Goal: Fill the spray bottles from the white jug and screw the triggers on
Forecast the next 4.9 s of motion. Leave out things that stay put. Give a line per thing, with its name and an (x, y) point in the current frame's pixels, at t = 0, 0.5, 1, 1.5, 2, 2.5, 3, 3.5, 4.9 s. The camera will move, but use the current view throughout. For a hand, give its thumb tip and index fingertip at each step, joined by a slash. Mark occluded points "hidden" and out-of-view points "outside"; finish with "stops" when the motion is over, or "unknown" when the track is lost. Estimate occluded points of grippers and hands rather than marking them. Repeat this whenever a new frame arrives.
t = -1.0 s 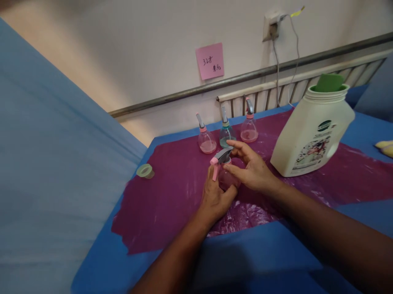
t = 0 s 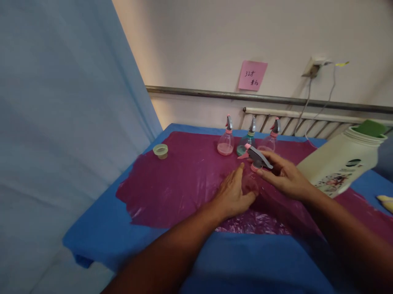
clear pink spray bottle: (252, 181) (253, 181) (222, 160) (205, 147) (204, 146) (204, 145) (206, 140) (206, 140) (242, 171)
gray and pink spray trigger with tube: (256, 157) (257, 157) (227, 130) (208, 125) (206, 125) (207, 123) (207, 120) (207, 120) (243, 145)
left hand: (258, 193)/(246, 164) (257, 191)/(248, 165) (275, 210)/(257, 210) (267, 204)/(254, 206) (263, 198)/(250, 205) (258, 192)/(248, 201) (248, 185)/(244, 196) (222, 153)/(215, 149) (243, 153)/(234, 138)
right hand: (255, 171)/(249, 155) (255, 172)/(252, 159) (220, 142)/(227, 120) (204, 134)/(208, 117) (204, 133)/(207, 117) (205, 133)/(206, 116) (228, 155)/(229, 132) (252, 168)/(255, 147) (254, 170)/(258, 146)

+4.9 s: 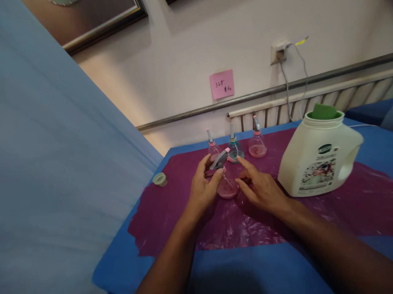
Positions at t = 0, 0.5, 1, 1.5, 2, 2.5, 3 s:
gray and pink spray trigger with tube: (220, 159) (220, 159) (225, 158) (226, 158) (224, 157) (223, 159) (229, 162)
left hand: (221, 169)/(211, 155) (222, 197)/(209, 168) (225, 199)/(212, 167) (221, 190)/(210, 165) (232, 189)/(219, 168) (231, 191)/(219, 168) (238, 194)/(223, 169)
right hand: (238, 180)/(235, 157) (236, 188)/(237, 158) (237, 189)/(234, 161) (238, 186)/(231, 164) (237, 186)/(230, 173) (235, 184)/(230, 172) (235, 184)/(229, 170)

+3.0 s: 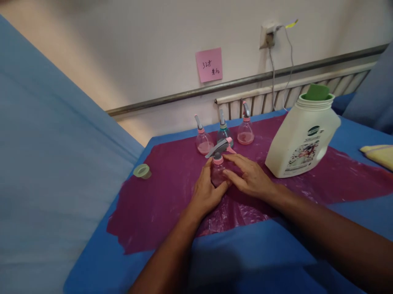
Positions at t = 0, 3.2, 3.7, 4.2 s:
clear pink spray bottle: (220, 175) (231, 176) (225, 179) (209, 166)
gray and pink spray trigger with tube: (219, 149) (146, 216) (141, 220) (141, 220)
left hand: (229, 181)/(213, 158) (231, 183)/(223, 166) (232, 188)/(220, 164) (219, 171)/(200, 156)
right hand: (226, 172)/(220, 157) (153, 208)/(152, 212) (137, 224)/(134, 219) (369, 96)/(374, 72)

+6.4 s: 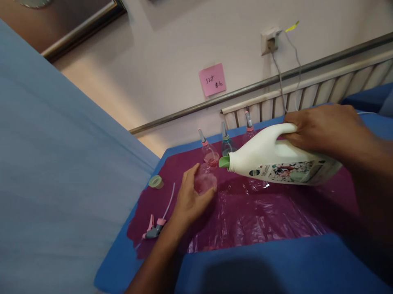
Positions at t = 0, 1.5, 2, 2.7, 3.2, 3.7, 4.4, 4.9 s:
clear pink spray bottle: (206, 178) (209, 179) (210, 177) (211, 173) (211, 169) (212, 166) (215, 161) (218, 159)
white jug with green spout: (282, 158) (277, 166) (277, 166) (278, 166) (277, 164) (276, 163) (277, 162) hidden
left hand: (210, 187)/(199, 164) (201, 191)/(207, 169) (199, 188)/(208, 167) (198, 181)/(211, 162) (196, 176)/(209, 158) (196, 168)/(211, 155) (196, 163)/(217, 151) (197, 162)/(223, 147)
right hand: (284, 135)/(292, 134) (267, 146)/(278, 142) (269, 146)/(278, 143) (268, 145)/(278, 142) (269, 143)/(278, 141) (268, 143)/(277, 140) (272, 140)/(279, 138) unknown

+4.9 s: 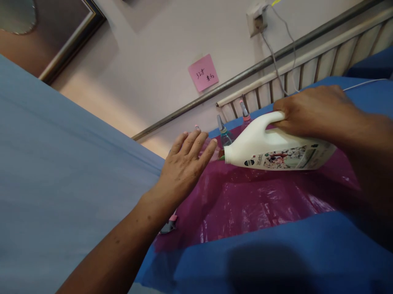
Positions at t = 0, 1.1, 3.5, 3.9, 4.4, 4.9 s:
clear pink spray bottle: (216, 154) (206, 166) (196, 174) (220, 174) (223, 177) (224, 179)
gray and pink spray trigger with tube: (168, 225) (168, 225) (168, 225) (168, 225) (166, 238) (157, 174)
white jug with green spout: hidden (287, 133) (256, 151) stops
left hand: (195, 159)/(218, 141) (210, 169)/(196, 160) (203, 177)/(188, 167) (226, 185)/(213, 166) (230, 186)/(215, 167) (222, 181)/(210, 164)

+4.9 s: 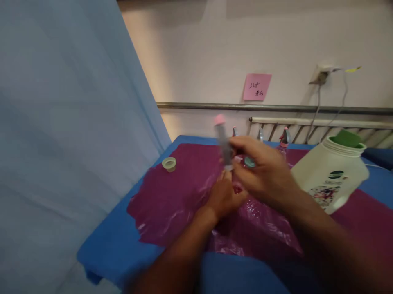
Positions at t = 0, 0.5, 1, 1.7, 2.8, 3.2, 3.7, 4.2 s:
clear pink spray bottle: (247, 186) (251, 189) (254, 193) (253, 195) (253, 191) (254, 193) (253, 191) (250, 192)
gray and pink spray trigger with tube: (224, 145) (340, 127) (261, 157) (264, 156) (261, 161) (262, 163) (258, 159) (258, 162)
left hand: (245, 187)/(236, 166) (250, 199)/(248, 170) (254, 204)/(254, 169) (257, 200)/(253, 169) (256, 202)/(253, 164) (255, 203)/(255, 166) (256, 202)/(253, 164) (253, 202)/(253, 166)
right hand: (222, 163)/(216, 154) (311, 147)/(313, 135) (262, 171)/(258, 164) (265, 169)/(259, 163) (258, 170)/(257, 156) (253, 174)/(259, 158) (261, 171)/(262, 155) (254, 173)/(259, 158)

